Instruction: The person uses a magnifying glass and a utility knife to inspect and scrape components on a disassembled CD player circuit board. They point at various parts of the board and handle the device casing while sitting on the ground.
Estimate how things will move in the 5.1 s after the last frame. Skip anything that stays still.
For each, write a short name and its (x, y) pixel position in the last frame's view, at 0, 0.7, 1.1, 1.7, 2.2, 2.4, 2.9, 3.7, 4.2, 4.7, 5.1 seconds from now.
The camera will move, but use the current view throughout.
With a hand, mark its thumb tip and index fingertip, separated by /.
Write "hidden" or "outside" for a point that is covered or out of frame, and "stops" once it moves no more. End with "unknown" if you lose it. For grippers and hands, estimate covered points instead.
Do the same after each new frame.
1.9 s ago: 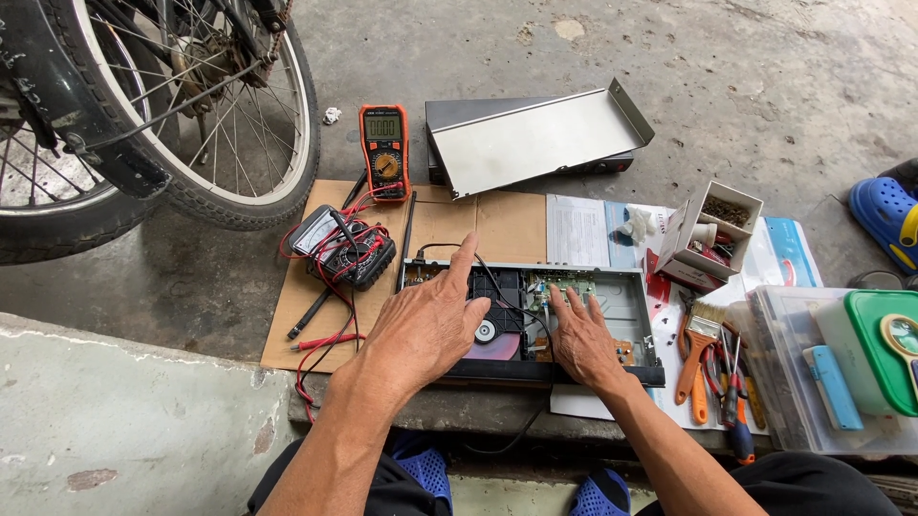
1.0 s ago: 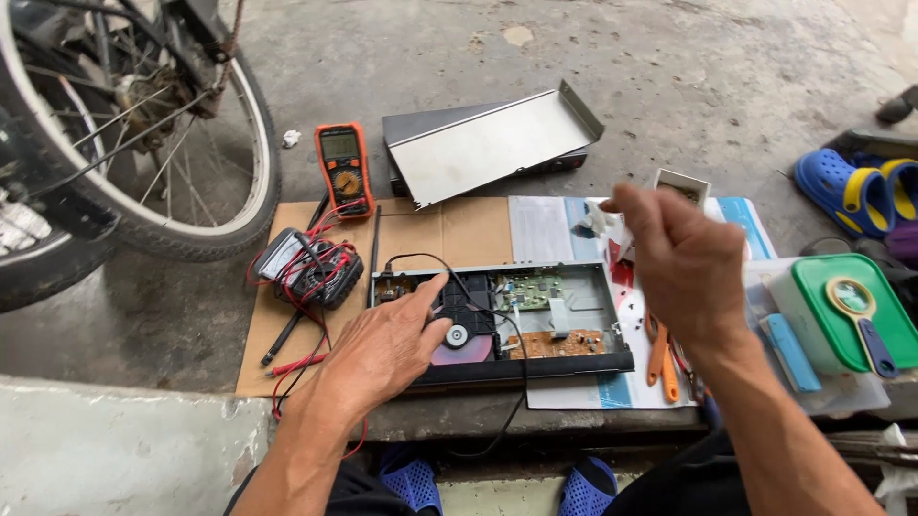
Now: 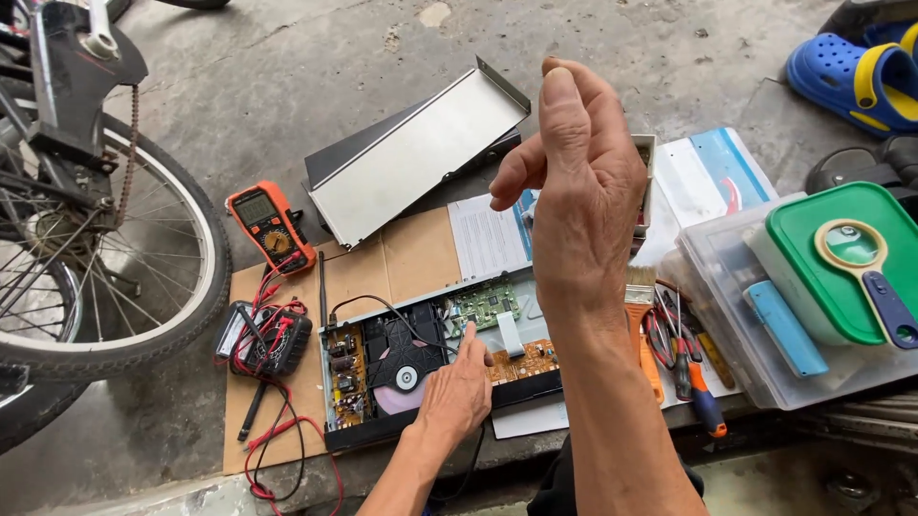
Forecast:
left hand: (476, 373)/(480, 369) (477, 381)/(486, 372) (474, 368)/(478, 361) (472, 358)/(480, 353) stops
right hand: (562, 90)/(538, 66) (585, 74)/(562, 58) (566, 78)/(550, 69) (564, 82)/(550, 70) (554, 86)/(546, 74) (547, 89)/(539, 77) (538, 92)/(536, 78) stops

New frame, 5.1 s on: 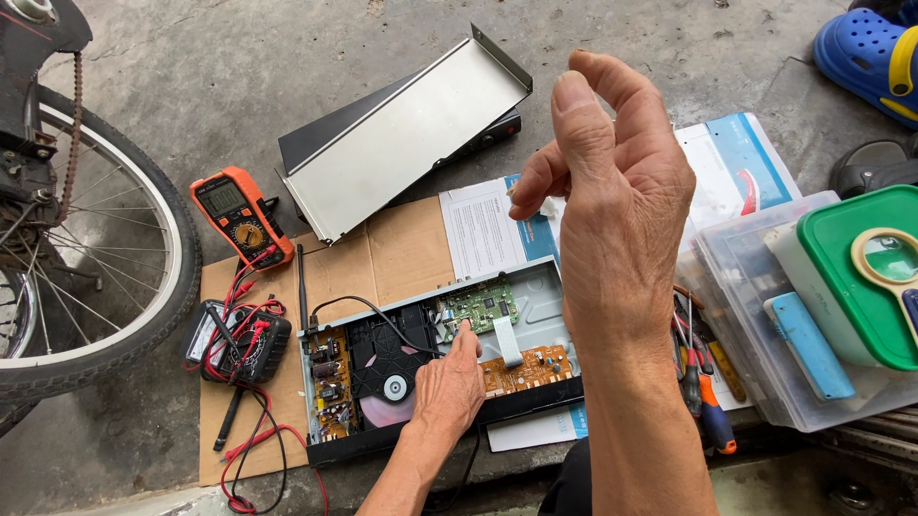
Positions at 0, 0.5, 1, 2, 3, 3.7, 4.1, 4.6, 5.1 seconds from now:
left hand: (467, 364)/(471, 356) (464, 363)/(470, 359) (461, 367)/(470, 355) (491, 352)/(467, 316) stops

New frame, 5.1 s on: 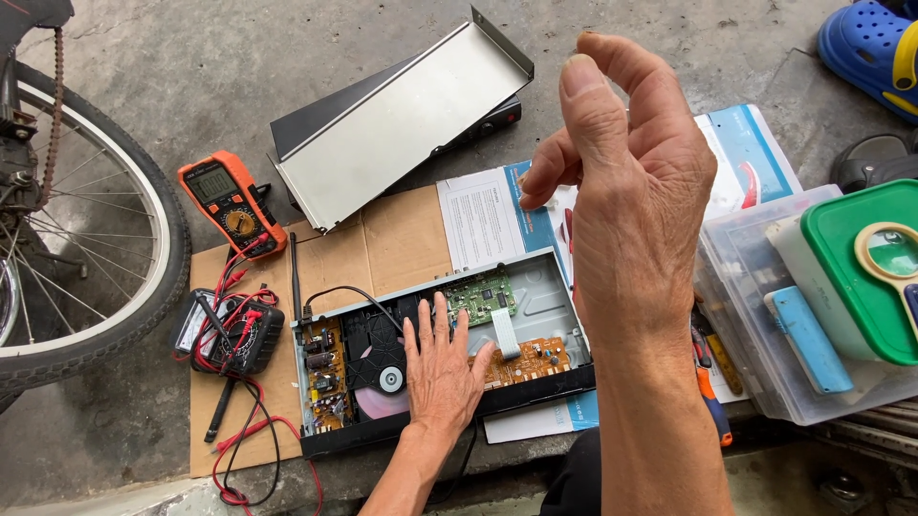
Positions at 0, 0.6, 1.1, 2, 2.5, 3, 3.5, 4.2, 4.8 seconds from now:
left hand: (491, 346)/(463, 309) (168, 336)/(147, 443) (262, 341)/(208, 416) (334, 414)/(349, 399) (317, 419)/(334, 405) (318, 416)/(337, 397) (315, 416)/(328, 410) (316, 417)/(329, 406) (304, 422)/(323, 409)
right hand: (574, 68)/(564, 47) (537, 128)/(530, 229) (486, 351)/(504, 318) (496, 372)/(511, 351) (499, 374)/(513, 353) (502, 373)/(513, 353) (501, 374)/(512, 353) (502, 371)/(515, 352) (508, 370)/(519, 352)

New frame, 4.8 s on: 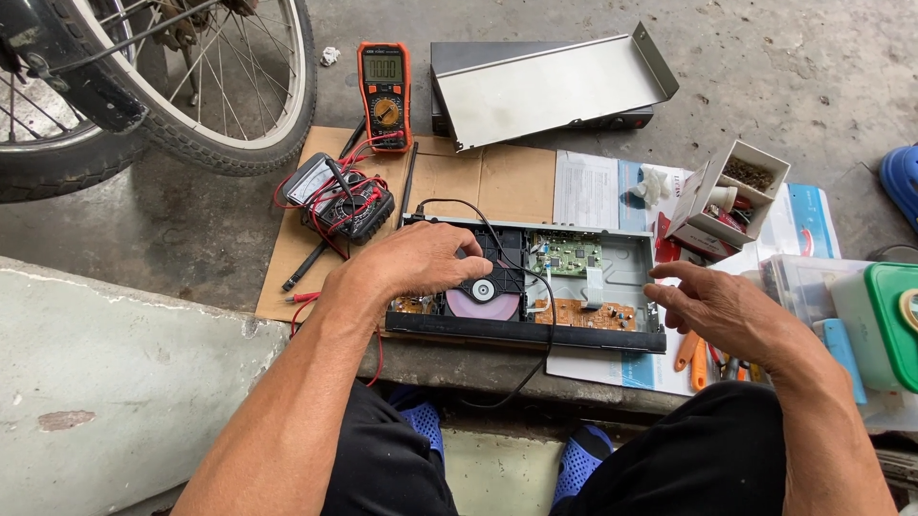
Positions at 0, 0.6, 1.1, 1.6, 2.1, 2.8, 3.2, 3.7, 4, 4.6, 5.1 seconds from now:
open CD player chassis: (525, 282) (525, 282) (525, 282) (525, 282) (525, 282) (525, 282) (525, 282) (525, 282) (527, 279) (537, 271) (535, 267)
left hand: (485, 266)/(477, 271) (483, 264)/(475, 270) (481, 263)/(474, 268) (482, 264)/(474, 269) (480, 264)/(472, 270) (478, 265)/(466, 272) (377, 243)/(384, 262) (369, 288)/(377, 293) (387, 298)/(388, 303) (387, 278)/(380, 276) (398, 273)/(378, 270)
right hand: (653, 287)/(647, 285) (653, 285)/(647, 284) (653, 284)/(648, 285) (654, 285)/(648, 284) (652, 285)/(648, 285) (653, 285)/(649, 284) (667, 277)/(661, 278) (696, 288)/(694, 295) (675, 329)/(663, 337) (671, 325)/(690, 308) (678, 305)/(688, 296)

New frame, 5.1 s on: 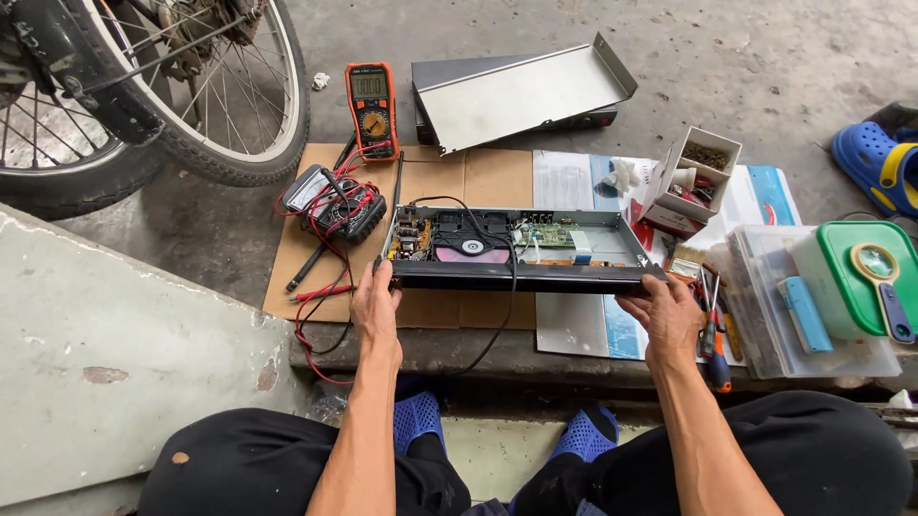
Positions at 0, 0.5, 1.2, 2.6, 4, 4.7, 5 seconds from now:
right hand: (646, 276)/(656, 269) (642, 272)/(648, 268) (644, 272)/(651, 268) (646, 274)/(652, 269) (642, 274)/(652, 269) (623, 272)/(645, 270) (623, 273)/(646, 271)

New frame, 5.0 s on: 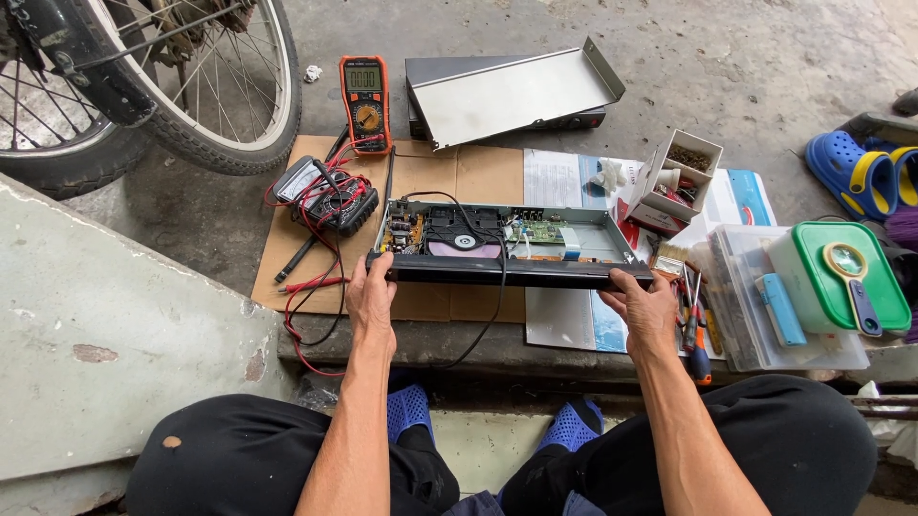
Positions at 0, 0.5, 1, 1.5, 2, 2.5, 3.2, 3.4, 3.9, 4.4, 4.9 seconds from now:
left hand: (394, 253)/(365, 255) (395, 253)/(366, 257) (395, 254)/(366, 255) (394, 256)/(361, 257) (395, 256)/(364, 257) (396, 258)/(365, 259) (397, 258)/(365, 261) (396, 259)/(365, 261) (396, 260)/(365, 263) (394, 263)/(367, 268) (392, 277)/(371, 292)
right hand: (611, 267)/(633, 266) (621, 269)/(635, 267) (629, 270)/(636, 266) (614, 270)/(630, 267) (610, 270)/(632, 268) (602, 270)/(634, 270) (596, 272)/(637, 272) (596, 272)/(638, 272) (597, 274)/(639, 274) (596, 281)/(640, 278) (615, 293)/(628, 302)

